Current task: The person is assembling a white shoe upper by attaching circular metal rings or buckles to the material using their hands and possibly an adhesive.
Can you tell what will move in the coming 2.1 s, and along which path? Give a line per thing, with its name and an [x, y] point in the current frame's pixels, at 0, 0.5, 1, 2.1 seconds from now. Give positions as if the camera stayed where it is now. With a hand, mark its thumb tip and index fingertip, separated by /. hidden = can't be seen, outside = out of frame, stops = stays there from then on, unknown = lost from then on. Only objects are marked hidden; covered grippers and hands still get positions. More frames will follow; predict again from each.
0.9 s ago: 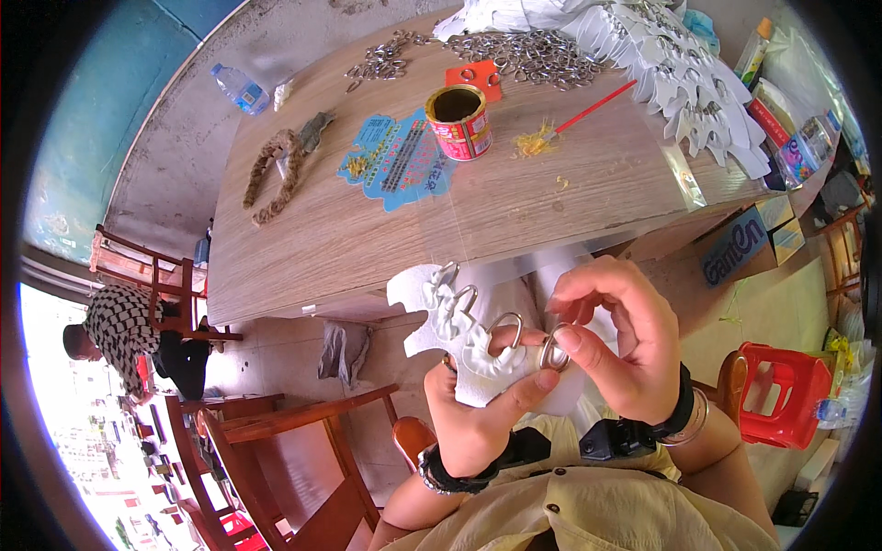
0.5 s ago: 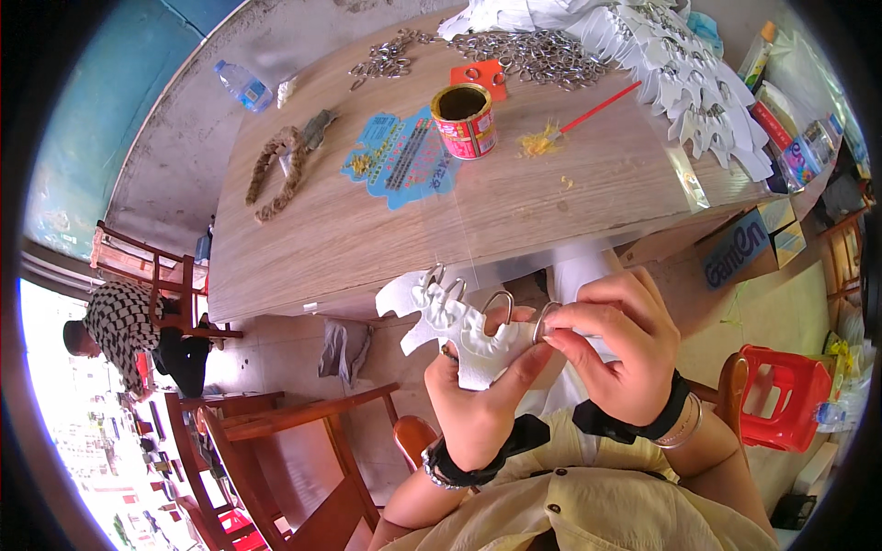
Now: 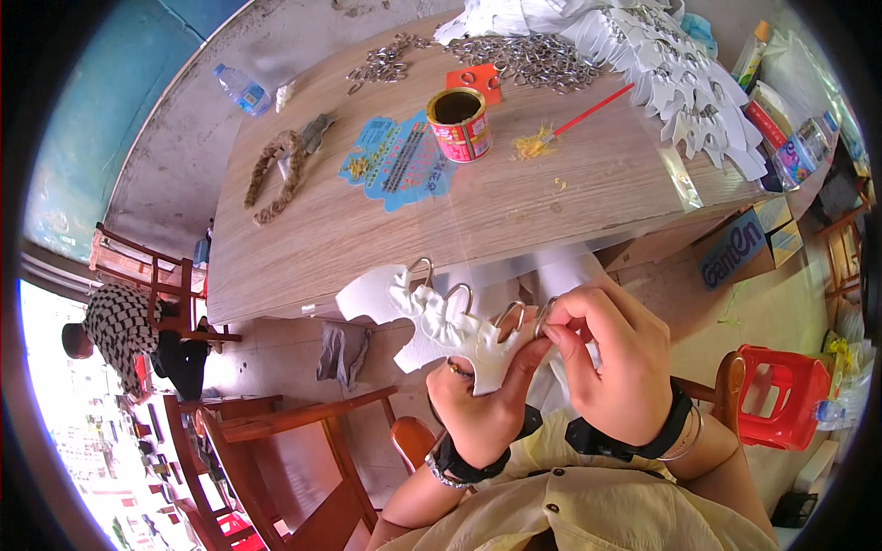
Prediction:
white shoe upper with metal rings: [441, 328] [464, 317] [455, 317] [455, 330]
silver metal ring: [544, 315] [532, 309] [527, 305] [534, 314]
left hand: [538, 345]/[516, 318] [531, 331]/[515, 306] [526, 329]/[507, 307] [532, 343]/[510, 313]
right hand: [557, 332]/[566, 324] [550, 336]/[558, 328] [543, 331]/[555, 317] [538, 329]/[559, 318]

